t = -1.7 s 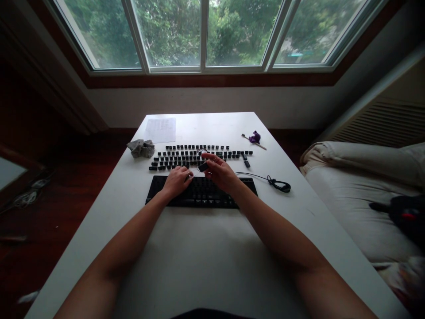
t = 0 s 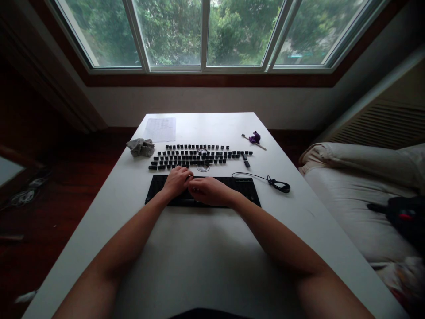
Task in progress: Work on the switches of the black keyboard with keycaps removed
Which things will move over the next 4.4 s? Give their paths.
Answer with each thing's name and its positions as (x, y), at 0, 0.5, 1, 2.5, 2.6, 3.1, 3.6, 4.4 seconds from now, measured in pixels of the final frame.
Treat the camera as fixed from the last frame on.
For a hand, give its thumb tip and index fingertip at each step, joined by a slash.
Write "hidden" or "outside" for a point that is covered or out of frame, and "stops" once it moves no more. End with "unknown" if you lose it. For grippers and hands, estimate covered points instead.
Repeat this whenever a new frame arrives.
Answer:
wire keycap puller: (194, 184) (204, 180) (208, 171) (208, 177) (208, 177) (209, 176) (210, 176) (205, 171)
black keycap: hidden hidden (199, 174) (203, 181) (203, 181) (193, 165) stops
left hand: (192, 178)/(193, 178) (192, 176)/(194, 177) (199, 179)/(202, 174) (203, 184)/(204, 180) (203, 183)/(204, 181) (194, 169)/(194, 166) (193, 167)/(194, 165) (193, 178)/(193, 176)
right hand: (196, 193)/(194, 195) (207, 178)/(203, 178) (210, 167)/(210, 167) (209, 169)/(210, 170) stops

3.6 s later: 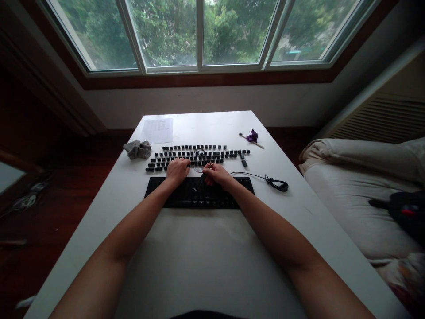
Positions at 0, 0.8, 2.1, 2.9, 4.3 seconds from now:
left hand: (189, 168)/(190, 166) (188, 179)/(189, 178) (192, 182)/(192, 176) (197, 186)/(200, 179) (197, 186)/(200, 182)
right hand: (202, 170)/(204, 171) (200, 170)/(201, 170) (203, 187)/(200, 186) (210, 175)/(207, 175) (208, 177)/(207, 179)

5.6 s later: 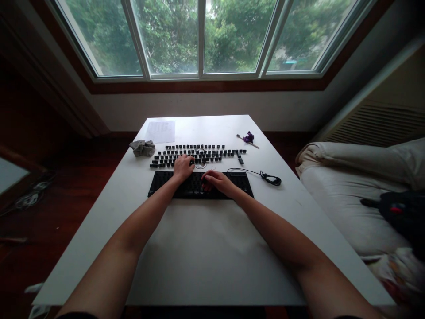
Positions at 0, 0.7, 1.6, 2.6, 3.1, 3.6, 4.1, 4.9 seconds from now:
left hand: (194, 165)/(195, 161) (194, 179)/(196, 177) (194, 180)/(197, 177) (196, 180)/(199, 174) (198, 184)/(204, 181) (198, 185)/(203, 184) stops
right hand: (204, 177)/(204, 179) (202, 178)/(202, 178) (203, 183)/(204, 183) (210, 169)/(210, 169) (209, 169)/(211, 170) stops

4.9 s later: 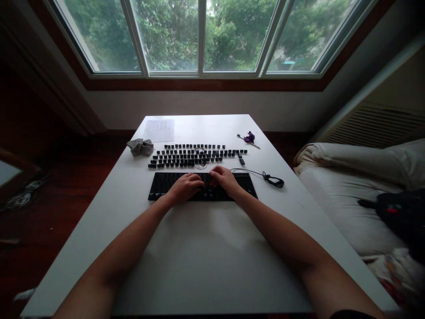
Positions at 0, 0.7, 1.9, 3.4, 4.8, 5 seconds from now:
wire keycap puller: (210, 177) (211, 178) (215, 178) (215, 173) (218, 174) (218, 177)
black keycap: (203, 184) (205, 183) (200, 161) hidden hidden hidden
left hand: (200, 189)/(205, 187) (202, 188)/(206, 185) (198, 164)/(200, 162) (202, 179)/(204, 175) (208, 192)/(208, 189) (208, 192)/(208, 189)
right hand: (209, 172)/(212, 174) (211, 171)/(213, 173) (211, 173)/(213, 175) (215, 167)/(214, 167) (223, 166)/(221, 169) (220, 167)/(219, 173)

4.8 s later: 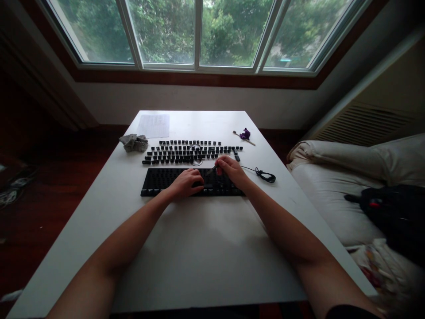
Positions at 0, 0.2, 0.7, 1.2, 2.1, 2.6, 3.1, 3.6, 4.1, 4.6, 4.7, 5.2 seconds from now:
wire keycap puller: (213, 170) (213, 173) (211, 174) (208, 179) (204, 182) (209, 183) (210, 180) (215, 177) (219, 176) (222, 174) stops
wide black keycap: hidden hidden hidden hidden hidden hidden hidden hidden (205, 171) (204, 171) (205, 169) (202, 158)
left hand: (203, 188)/(203, 185) (203, 188)/(203, 185) (202, 188)/(203, 185) (203, 188)/(204, 185) (202, 188)/(203, 185) (203, 188)/(203, 185) (203, 183)/(202, 182) (200, 177)/(201, 175) (203, 175)/(204, 173) (202, 175)/(202, 172) (201, 172)/(201, 169) (199, 161)/(201, 159)
right hand: (218, 162)/(216, 165) (215, 163)/(214, 169) (210, 164)/(210, 171) (207, 173)/(207, 177) (207, 186)/(206, 182) (210, 183)/(209, 181) (213, 177)/(211, 177) (217, 174)/(214, 173) (221, 173)/(217, 172) (224, 169)/(221, 168) stops

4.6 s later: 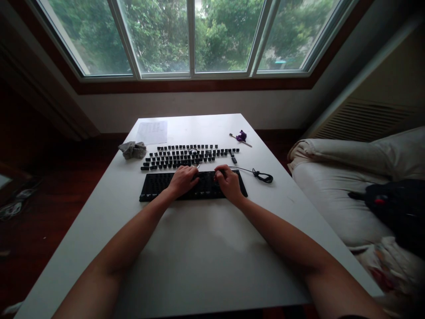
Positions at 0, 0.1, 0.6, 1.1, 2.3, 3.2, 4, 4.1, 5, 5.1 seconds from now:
wire keycap puller: (216, 176) (217, 176) (217, 177) (217, 177) (225, 167) (217, 170) (212, 178) (211, 180) (220, 176) (220, 176)
wide black keycap: (199, 174) (200, 172) (198, 162) (197, 164) stops
left hand: (198, 178)/(198, 175) (197, 175)/(197, 172) (195, 164)/(197, 163) (196, 165)/(196, 163) (202, 198)/(206, 188) (198, 199)/(200, 187) stops
right hand: (218, 172)/(215, 171) (219, 171)/(216, 171) (218, 172)/(216, 172) (217, 173)/(215, 173) (230, 161)/(223, 158) (216, 173)/(218, 170) (213, 183)/(212, 179) (214, 184)/(210, 180) (222, 178)/(221, 176) (223, 175)/(222, 173)

